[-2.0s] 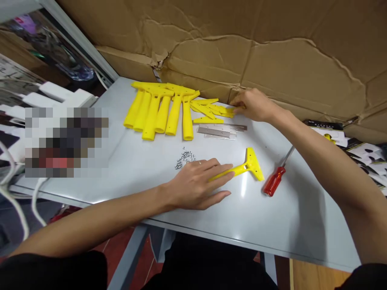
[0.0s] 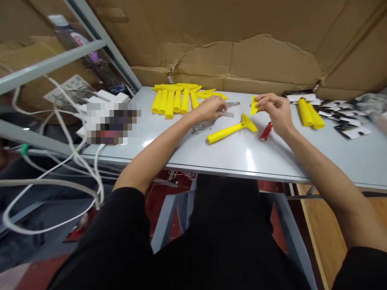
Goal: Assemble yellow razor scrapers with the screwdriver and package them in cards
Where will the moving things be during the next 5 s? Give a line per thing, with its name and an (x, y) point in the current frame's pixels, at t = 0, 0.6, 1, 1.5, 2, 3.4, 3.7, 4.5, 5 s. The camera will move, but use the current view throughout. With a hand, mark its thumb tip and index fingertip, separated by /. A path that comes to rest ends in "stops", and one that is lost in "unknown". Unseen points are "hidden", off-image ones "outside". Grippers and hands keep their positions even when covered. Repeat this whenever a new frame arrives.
yellow clamp plate: (255, 106) (256, 111) (261, 109) (257, 116) (255, 115) (253, 118) (254, 122) (261, 116) (258, 118)
steel razor blade: hidden (221, 105) (222, 105) (218, 102) (222, 90) (243, 116) (247, 118) (253, 116) (254, 109)
left hand: (222, 114)/(226, 112) (215, 108)/(220, 106) (216, 110)/(220, 107) (220, 107)/(222, 97) (224, 95)/(219, 92) (244, 117)/(242, 121) (245, 129)/(240, 131) (255, 125)/(251, 119) (257, 121)/(247, 118)
right hand: (259, 102)/(258, 105) (258, 111)/(263, 95) (260, 108)/(269, 93) (261, 113)/(261, 102) (257, 113)/(263, 98) (256, 116)/(256, 110) (256, 118)/(255, 110) (255, 118)/(259, 111) (258, 109)/(254, 111)

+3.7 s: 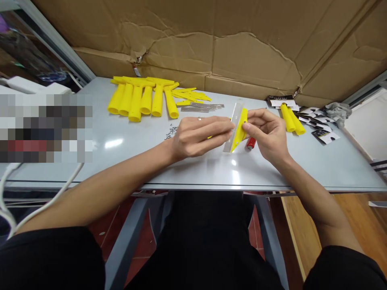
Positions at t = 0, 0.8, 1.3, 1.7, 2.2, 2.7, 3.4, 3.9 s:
yellow clamp plate: (240, 130) (248, 124) (244, 125) (241, 132) (247, 126) (246, 125) (251, 127) (239, 125)
steel razor blade: (233, 126) (240, 124) (241, 116) (236, 132) (239, 129) (238, 121) (250, 122) (244, 121)
left hand: (232, 140)/(226, 141) (243, 136)/(238, 127) (245, 132)/(234, 127) (236, 134)/(236, 138) (240, 137)/(239, 125) (239, 137)/(234, 126) (240, 137)/(235, 123) (246, 138)/(235, 123)
right hand: (244, 128)/(242, 117) (243, 127)/(246, 117) (246, 117)/(240, 117) (241, 124)/(232, 127) (244, 118)/(247, 119) (252, 115)/(246, 115) (246, 135)/(239, 123) (240, 127)/(242, 125)

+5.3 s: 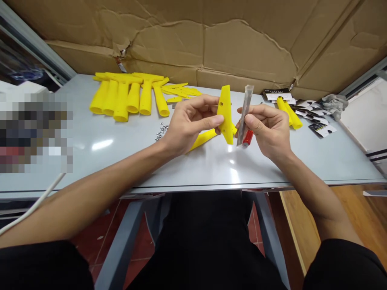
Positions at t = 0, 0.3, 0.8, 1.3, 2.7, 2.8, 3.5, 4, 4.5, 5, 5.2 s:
yellow clamp plate: (226, 114) (222, 118) (227, 120) (217, 119) (224, 124) (223, 123) (224, 121) (226, 129) (224, 125) (224, 128) (244, 109)
steel razor blade: (244, 115) (240, 118) (233, 117) (219, 127) (228, 116) (230, 119) (245, 107) (233, 125) (230, 122) (231, 128) (252, 106)
left hand: (230, 121)/(225, 111) (225, 118)/(222, 111) (235, 128)/(224, 119) (235, 137)/(219, 125) (236, 137)/(221, 125) (236, 133)/(221, 124) (234, 123)/(225, 121) (240, 133)/(226, 120) (239, 124)/(224, 123) (234, 126)/(219, 113) (223, 132)/(218, 117)
right hand: (246, 120)/(234, 111) (240, 124)/(234, 116) (236, 128)/(237, 125) (234, 136)/(226, 129) (233, 131)/(229, 120) (231, 133)/(228, 119) (240, 117)/(243, 113) (237, 128)/(232, 125) (228, 135)/(228, 119) (226, 140)/(229, 124) (241, 118)/(244, 110)

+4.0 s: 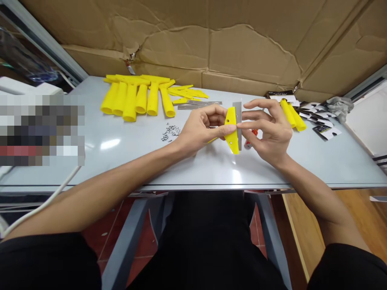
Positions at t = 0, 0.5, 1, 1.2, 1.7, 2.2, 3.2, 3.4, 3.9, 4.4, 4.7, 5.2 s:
yellow scraper handle: (214, 139) (214, 139) (214, 139) (217, 133) (223, 129) (220, 129) (210, 134) (210, 134) (208, 134) (206, 134) (206, 134) (150, 67)
yellow clamp plate: (231, 130) (229, 126) (229, 130) (248, 111) (245, 116) (239, 116) (227, 103) (228, 103) (229, 106) (228, 106) (228, 103) (173, 47)
steel razor blade: (238, 126) (235, 123) (236, 129) (257, 109) (251, 114) (245, 114) (231, 95) (232, 96) (234, 99) (232, 99) (233, 97) (182, 43)
left hand: (245, 134)/(231, 121) (244, 126)/(228, 124) (239, 127)/(224, 114) (227, 133)/(222, 119) (219, 132)/(229, 121) (230, 130)/(228, 125) (235, 104)/(225, 106) (236, 105)/(227, 108) (238, 108)/(231, 112) (238, 108)/(231, 112) (238, 104)/(226, 109) (179, 62)/(162, 45)
right hand: (242, 129)/(237, 127) (233, 136)/(233, 120) (231, 140)/(233, 126) (246, 119)/(249, 112) (246, 120)/(243, 108) (241, 123)/(238, 109) (251, 122)/(242, 111) (251, 121)/(240, 111) (248, 125)/(242, 113) (246, 125)/(241, 112) (251, 117)/(246, 101) (193, 131)/(189, 127)

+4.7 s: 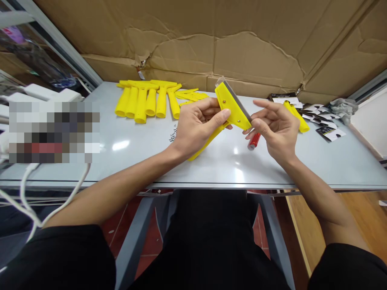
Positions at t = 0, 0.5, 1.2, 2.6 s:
yellow scraper handle: (214, 135) (166, 77) (179, 107) (191, 129)
yellow clamp plate: (232, 106) (183, 56) (216, 111) (228, 138)
steel razor blade: (237, 101) (191, 53) (223, 111) (234, 140)
small metal screw: hidden hidden (235, 122) (225, 126)
left hand: (242, 107)/(231, 111) (189, 70)/(173, 54) (209, 125)/(209, 125) (222, 144)/(221, 144)
right hand: (254, 118)/(250, 104) (198, 132)/(195, 129) (232, 121)/(232, 123) (239, 132)/(225, 127)

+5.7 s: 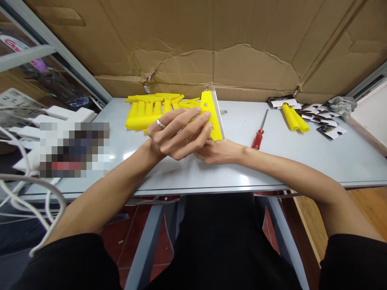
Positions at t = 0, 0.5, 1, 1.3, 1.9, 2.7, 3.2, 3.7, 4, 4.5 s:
yellow clamp plate: (210, 115) (207, 111) (216, 119) (215, 118) (213, 117) (213, 113) (215, 115) (212, 114) (211, 111) (209, 103)
steel razor blade: (218, 114) (214, 110) (223, 118) (222, 115) (219, 115) (220, 111) (221, 111) (219, 111) (216, 107) (215, 100)
small metal screw: hidden (194, 170) (217, 123) (214, 128) (212, 124) (211, 120) (214, 124) (212, 122) (210, 122) hidden
left hand: (199, 128)/(211, 130) (198, 123)/(208, 119) (206, 133)/(207, 136) (203, 129)/(209, 134) (205, 123)/(206, 130) (201, 125)/(206, 125) (203, 127)/(206, 129) (203, 124)/(208, 127) (200, 123)/(204, 122) (197, 108)/(201, 105)
right hand: (199, 150)/(197, 153) (204, 168)/(205, 165) (219, 127)/(218, 125) (216, 129)/(215, 130) (216, 122)/(211, 125) (212, 121)/(211, 120) (216, 122)/(216, 126) (216, 122)/(214, 124) (211, 123)/(212, 125) (262, 113)/(252, 116)

